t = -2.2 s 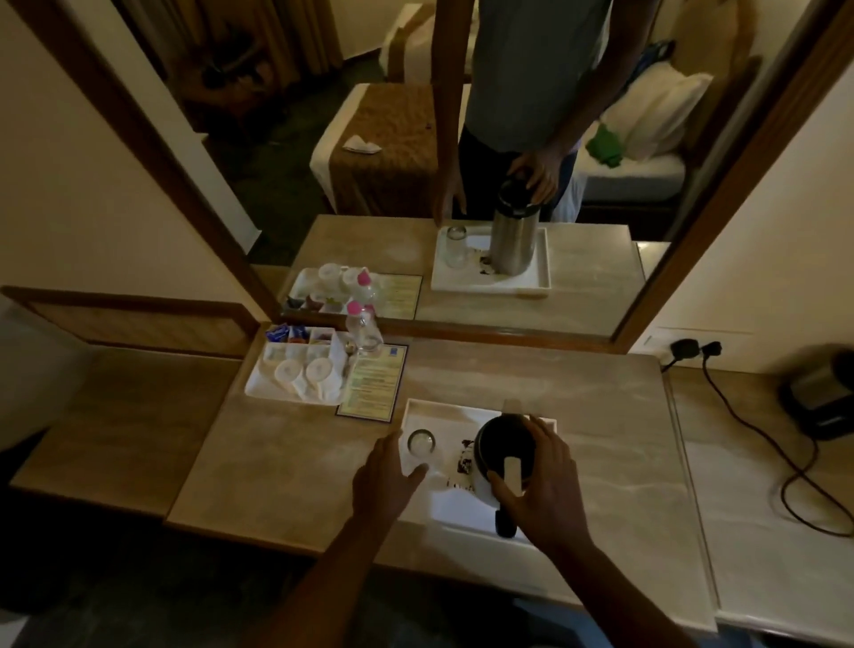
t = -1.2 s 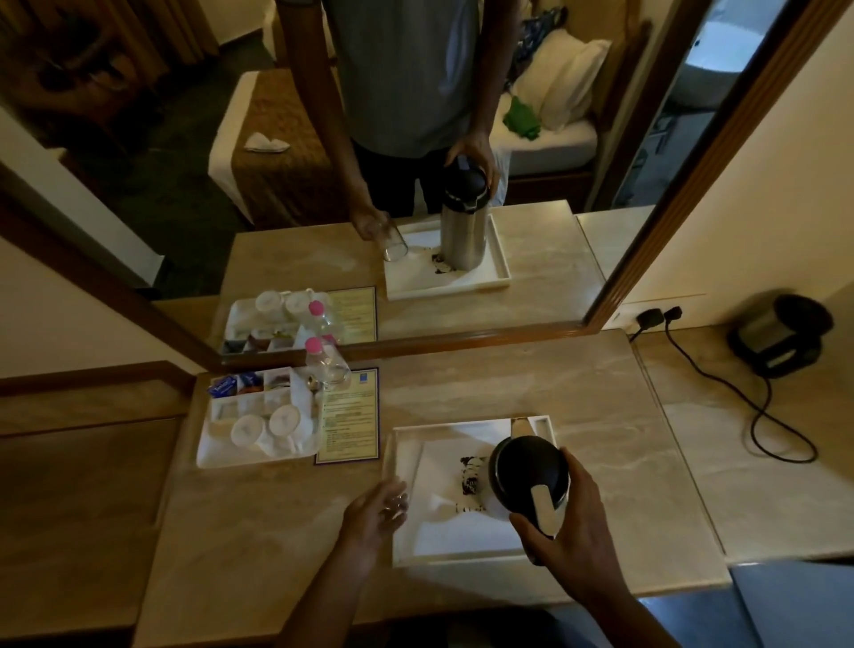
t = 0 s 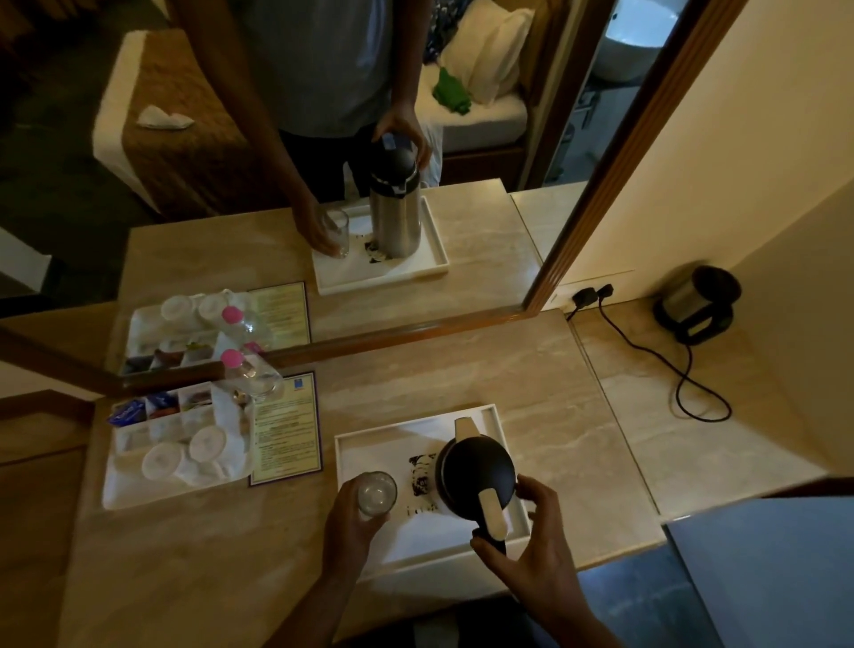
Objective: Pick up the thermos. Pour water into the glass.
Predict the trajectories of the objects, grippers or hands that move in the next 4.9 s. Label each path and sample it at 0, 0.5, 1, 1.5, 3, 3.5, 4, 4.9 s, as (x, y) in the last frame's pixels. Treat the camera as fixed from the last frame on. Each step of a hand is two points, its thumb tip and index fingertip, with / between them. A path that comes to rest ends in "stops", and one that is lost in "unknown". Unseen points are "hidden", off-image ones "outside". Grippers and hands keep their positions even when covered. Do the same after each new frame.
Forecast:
steel thermos with black lid: (470, 480) (472, 478) (474, 474) (436, 500) (449, 497) (448, 497) (446, 499) (456, 495)
left hand: (393, 518)/(368, 481) (372, 532)/(346, 484) (296, 543)/(271, 525) (314, 553)/(267, 521) (307, 556)/(265, 522) stops
right hand: (474, 542)/(515, 481) (489, 524)/(482, 555) (508, 482)/(515, 529) (435, 484)/(462, 523) (403, 480)/(438, 506) (399, 480)/(434, 504) (387, 484)/(428, 502) (395, 480)/(433, 502)

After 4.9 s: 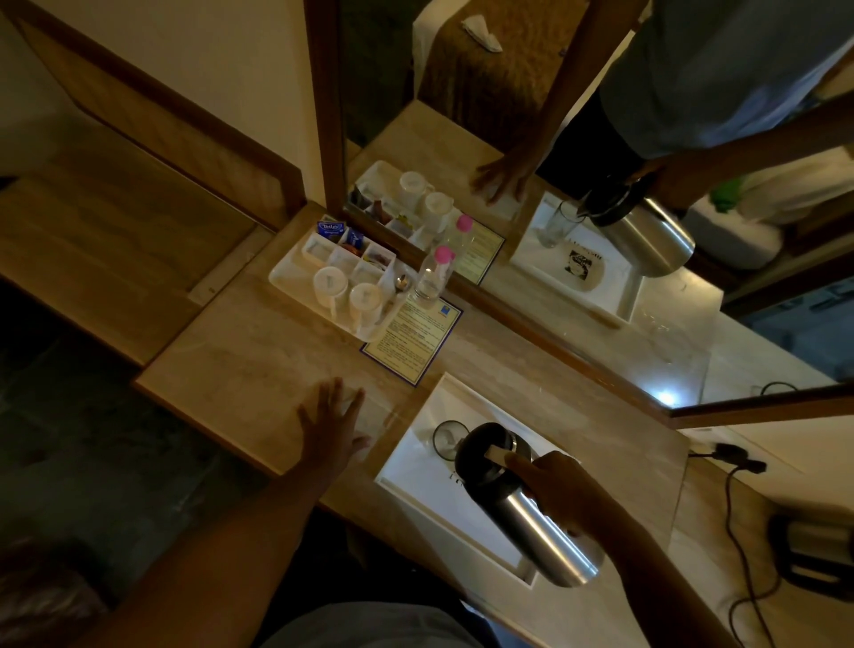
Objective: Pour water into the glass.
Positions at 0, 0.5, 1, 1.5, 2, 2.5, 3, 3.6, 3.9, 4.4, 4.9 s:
right hand: (508, 452)/(524, 496) (510, 448)/(527, 493) (511, 448)/(530, 491) (509, 446)/(530, 490) (510, 449)/(528, 490) (509, 447)/(528, 489) (510, 448)/(528, 489) (509, 446)/(529, 490) (509, 446)/(531, 491) (506, 447)/(527, 492) (527, 454)/(538, 509)

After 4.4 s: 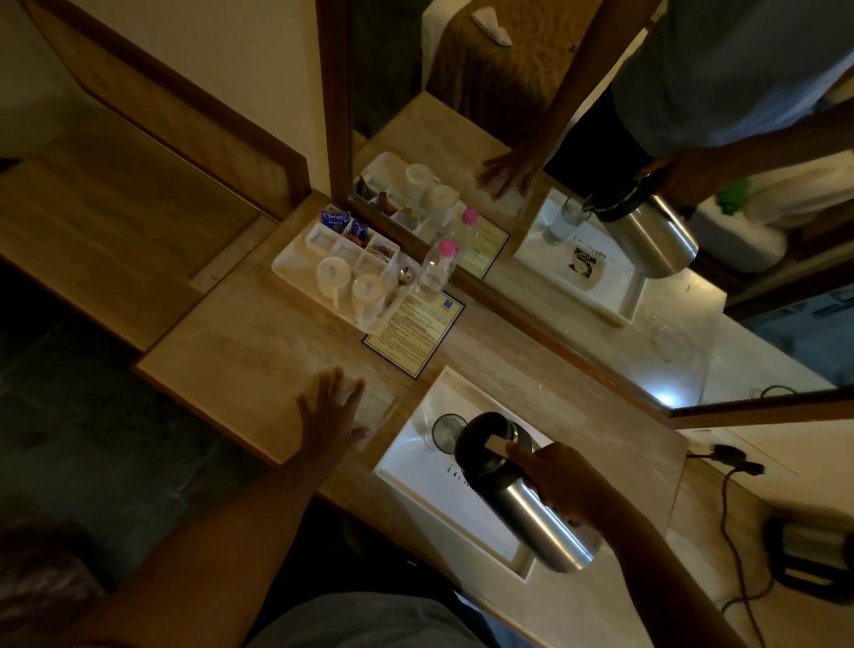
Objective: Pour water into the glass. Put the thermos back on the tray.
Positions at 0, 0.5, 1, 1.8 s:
steel thermos with black lid: (524, 493) (515, 486) (512, 481) (544, 475)
right hand: (506, 441)/(525, 486) (527, 448)/(536, 503) (536, 452)/(543, 511) (587, 532)/(561, 547)

